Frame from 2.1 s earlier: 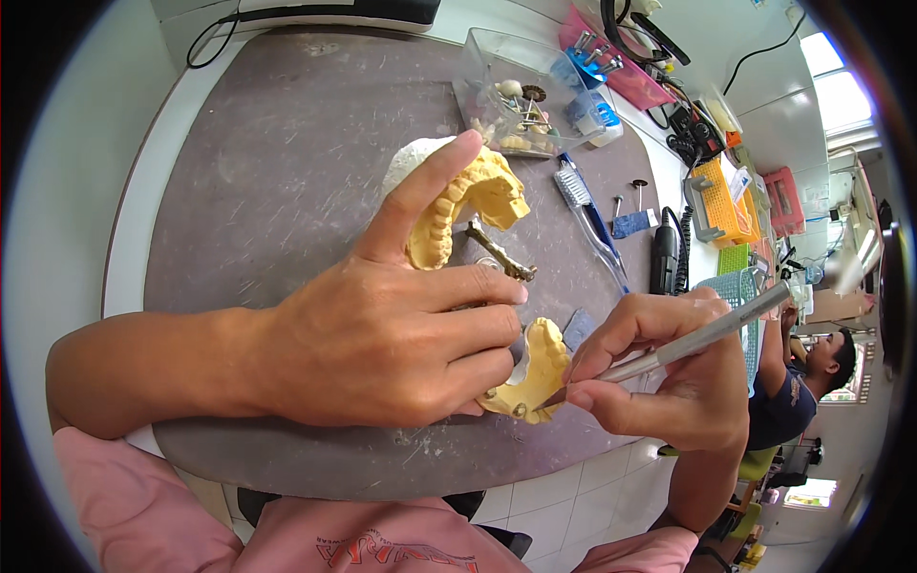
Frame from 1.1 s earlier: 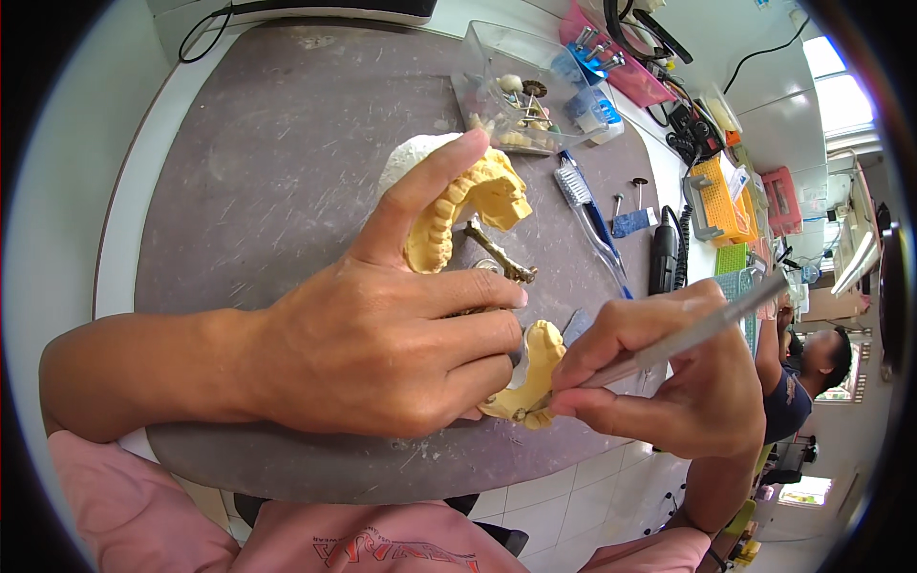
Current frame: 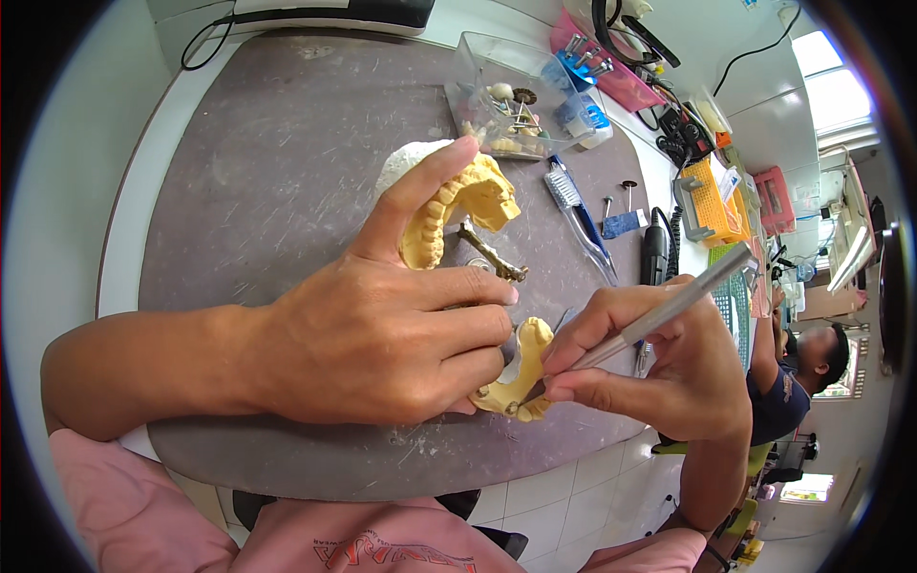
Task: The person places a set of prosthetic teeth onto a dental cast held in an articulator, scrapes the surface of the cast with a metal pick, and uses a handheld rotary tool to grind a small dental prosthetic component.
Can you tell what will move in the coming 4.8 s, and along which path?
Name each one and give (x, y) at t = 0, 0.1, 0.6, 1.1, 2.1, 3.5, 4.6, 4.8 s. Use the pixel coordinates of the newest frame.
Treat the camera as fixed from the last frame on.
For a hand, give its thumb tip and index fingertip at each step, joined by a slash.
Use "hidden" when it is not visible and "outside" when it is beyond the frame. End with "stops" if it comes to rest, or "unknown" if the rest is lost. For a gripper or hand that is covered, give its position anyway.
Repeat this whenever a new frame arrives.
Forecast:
silver metal pick (scalpel): (648, 324) (647, 326) (644, 339) (593, 329) stops
blue and clear toothbrush: (585, 229) (585, 229) (585, 229) (592, 239) (587, 423) (606, 239) stops
black handheld rotary tool: (653, 255) (653, 255) (653, 255) (653, 255) (653, 255) (641, 266) (683, 452) (652, 485)
small prosthetic teeth bridge: hidden hidden hidden hidden (325, 290) hidden (523, 409) (527, 413)
articulator with yellow dental casts: (481, 264) (482, 262) (477, 262) (480, 244) (479, 232) (495, 275) stops
left hand: (487, 389)/(460, 352) (488, 391)/(461, 350) (478, 397)/(465, 353) (485, 374)/(476, 338) (510, 348)/(491, 324) (313, 312)/(330, 309) (531, 413)/(539, 394) (539, 414)/(543, 394)
right hand: (555, 396)/(569, 369) (559, 393)/(569, 369) (634, 363)/(639, 321) (619, 287)/(625, 270) (576, 477)/(589, 446) (628, 289)/(649, 302) (688, 443)/(652, 405) (620, 464)/(614, 404)

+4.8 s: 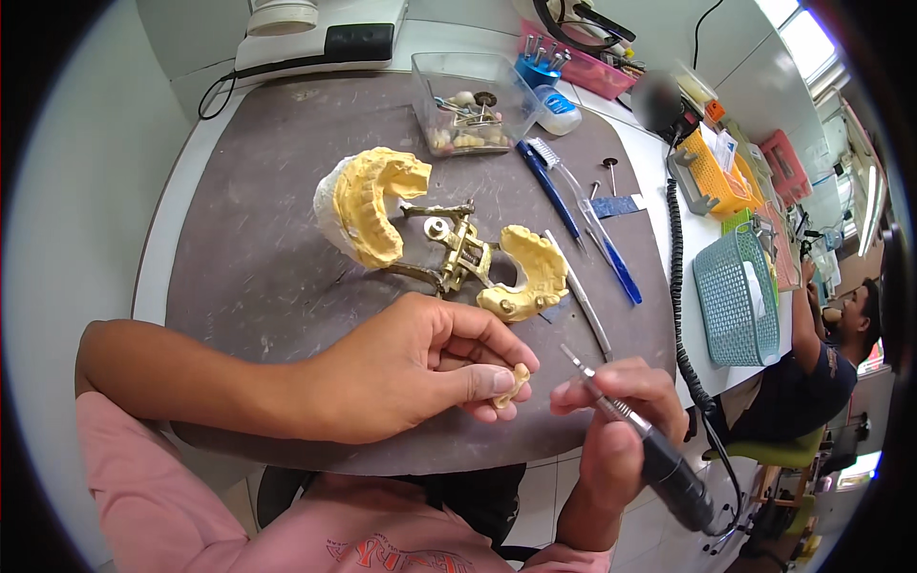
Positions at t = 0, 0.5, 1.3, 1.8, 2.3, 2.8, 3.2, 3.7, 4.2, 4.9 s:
black handheld rotary tool: (656, 456) (628, 497) (621, 485) (615, 494) (618, 490) (630, 490) (620, 489) (623, 494) (620, 488) (620, 501)
left hand: (516, 380)/(530, 368) (509, 392)/(520, 383) (508, 395)/(520, 392) (508, 397)/(519, 385) (505, 396)/(512, 386) (500, 397)/(510, 387) (502, 399)/(511, 388) (503, 400)/(510, 390) (507, 402)/(516, 389) (509, 395)/(517, 386)
right hand: (612, 430)/(603, 368) (543, 426)/(575, 419) (531, 419)/(554, 410) (523, 418)/(545, 407) (523, 420)/(546, 412) (528, 425)/(550, 414) (524, 422)/(544, 412) (526, 425)/(547, 416) (527, 423)/(549, 415) (521, 447)/(548, 437)

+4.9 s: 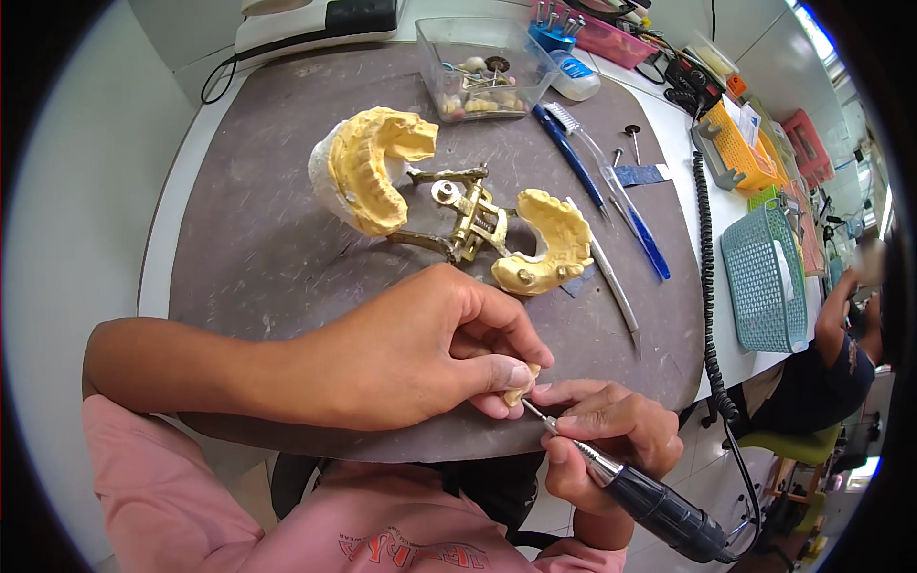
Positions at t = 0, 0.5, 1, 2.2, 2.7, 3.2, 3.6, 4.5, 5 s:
black handheld rotary tool: (645, 499) (641, 487) (641, 486) (626, 510) (629, 515) (616, 512) (616, 509) (629, 505) (633, 473)
small prosthetic teeth bridge: (521, 385) (522, 389) (519, 390) (520, 388) (528, 391) (521, 389) (515, 388) (501, 385) (490, 364)
left hand: (529, 378)/(539, 368) (526, 382)/(539, 372) (522, 386)/(536, 376) (525, 390)/(533, 381) (525, 393)/(535, 384) (515, 393)/(528, 385) unknown
right hand: (541, 436)/(570, 425) (528, 431)/(558, 420) (529, 433)/(557, 422) (531, 439)/(555, 434) (529, 438)/(554, 435) (524, 436)/(543, 433) (527, 440)/(554, 432) (543, 435)/(558, 425) (565, 407)/(572, 392)

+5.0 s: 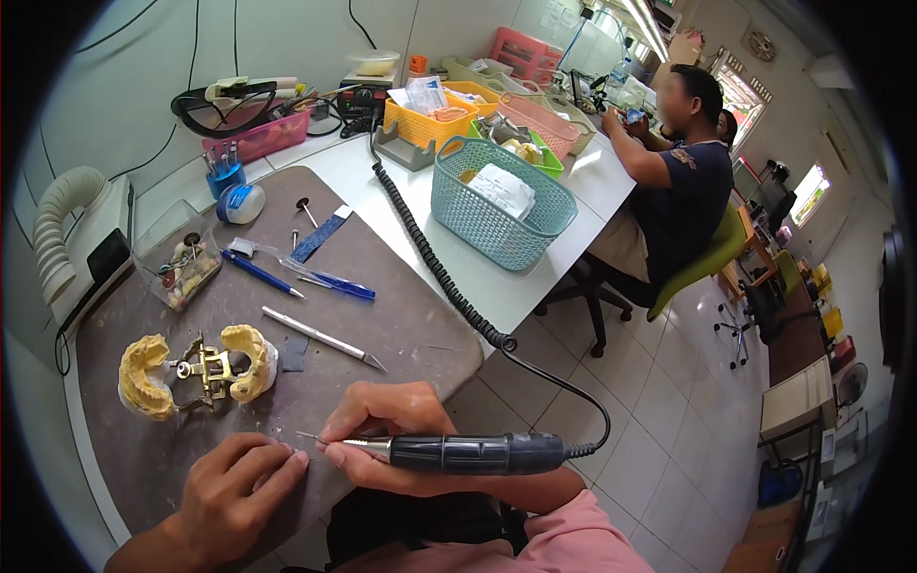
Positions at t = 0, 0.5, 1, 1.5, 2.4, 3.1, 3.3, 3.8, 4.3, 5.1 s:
black handheld rotary tool: (451, 454) (406, 460) (372, 486) (377, 480) (413, 475) (410, 468) (424, 462) (406, 479) (386, 487) (395, 488)
small prosthetic teeth bridge: (283, 451) (269, 442) (265, 428) (264, 426) (284, 443) (261, 412) (274, 416) (277, 410) (281, 416) (285, 416)
left hand: (283, 487)/(297, 462) (263, 448)/(257, 410) (260, 424)/(251, 387) (263, 437)/(251, 399) (279, 446)/(279, 431) (253, 411)/(274, 390) (265, 417)/(287, 396) (270, 425)/(289, 404) (274, 427)/(294, 411) (276, 429)/(295, 413)
right hand: (335, 448)/(333, 435) (281, 411)/(296, 416) (284, 431)/(304, 425) (284, 428)/(308, 421) (298, 429)/(315, 414) (337, 413)/(319, 370) (339, 415)/(341, 393) (316, 436)/(323, 420) (292, 444)/(318, 427) (307, 439)/(315, 427)

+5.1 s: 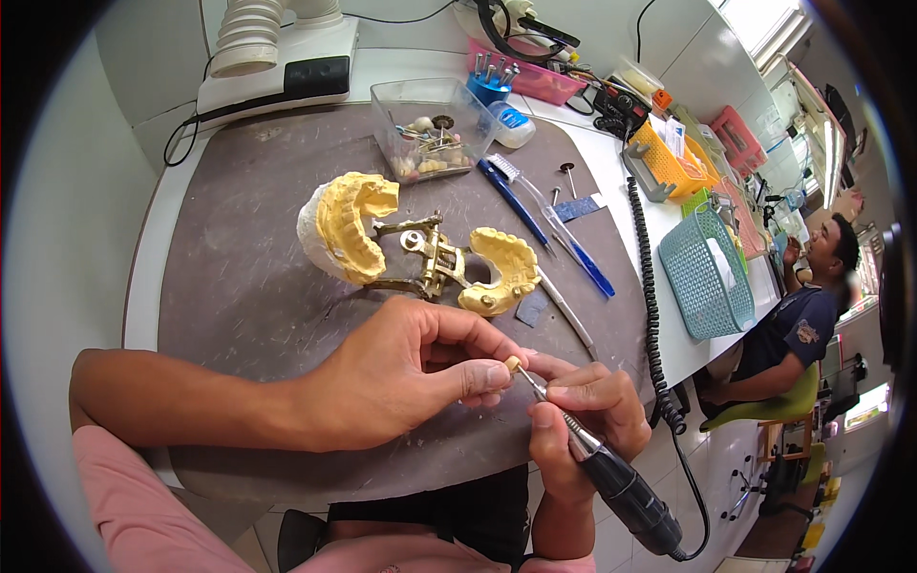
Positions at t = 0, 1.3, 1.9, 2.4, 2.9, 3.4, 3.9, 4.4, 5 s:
black handheld rotary tool: (616, 481) (616, 479) (635, 463) (627, 461) (630, 463) (626, 459) (633, 458) stops
small prosthetic teeth bridge: (512, 367) (506, 365) (496, 379) (492, 381) stops
left hand: (505, 377)/(514, 367) (499, 376)/(509, 365) (504, 373)/(506, 370) (502, 379)/(499, 381) unknown

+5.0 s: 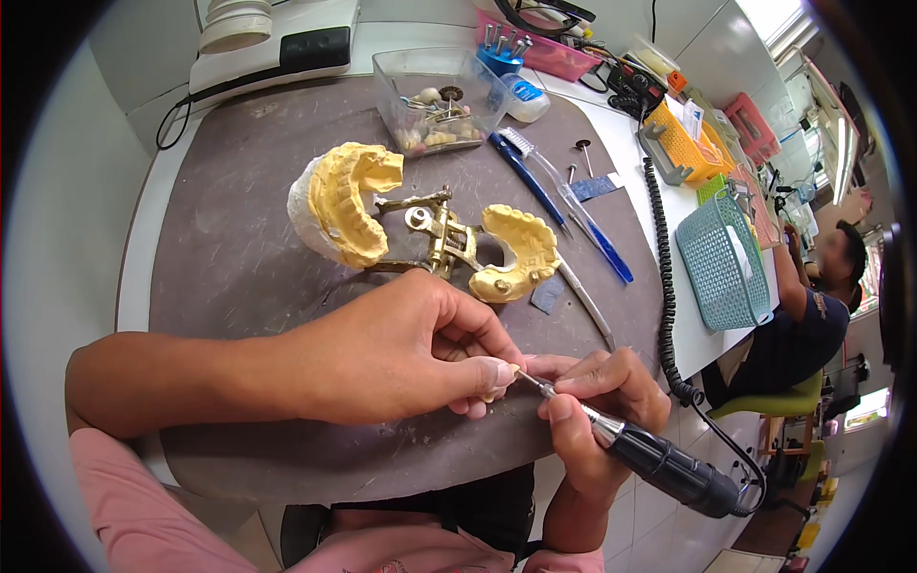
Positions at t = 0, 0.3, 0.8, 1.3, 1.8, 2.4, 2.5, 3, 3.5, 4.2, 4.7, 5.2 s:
black handheld rotary tool: (653, 457) (658, 452) (656, 453) (659, 450) (660, 455) (665, 454) (656, 454) (671, 456) (670, 456) (627, 461) (626, 456) (621, 454)
small prosthetic teeth bridge: (504, 378) (507, 379) (508, 380) (508, 381) (509, 380) (509, 382) (509, 381) (512, 375) (527, 380) (520, 379) (529, 367) (532, 363)
left hand: (514, 387)/(514, 378) (516, 390)/(514, 381) (515, 392)/(514, 383) (516, 390)/(514, 384) (516, 392)/(514, 386) (518, 393)/(513, 386) (516, 392)/(514, 386) (514, 392)/(516, 377) (521, 389)/(521, 376) (521, 360)/(518, 367) (506, 352)/(527, 353) (520, 381)/(533, 355)
right hand: (547, 395)/(566, 393) (551, 392)/(565, 393) (548, 394)/(567, 395) (552, 392)/(569, 393) (554, 399)/(572, 397) (563, 398)/(573, 399) (557, 398)/(568, 398) (597, 386)/(598, 386) (625, 371)/(613, 370) (535, 384)/(571, 373) (540, 376)/(583, 369) (539, 375)/(578, 367)

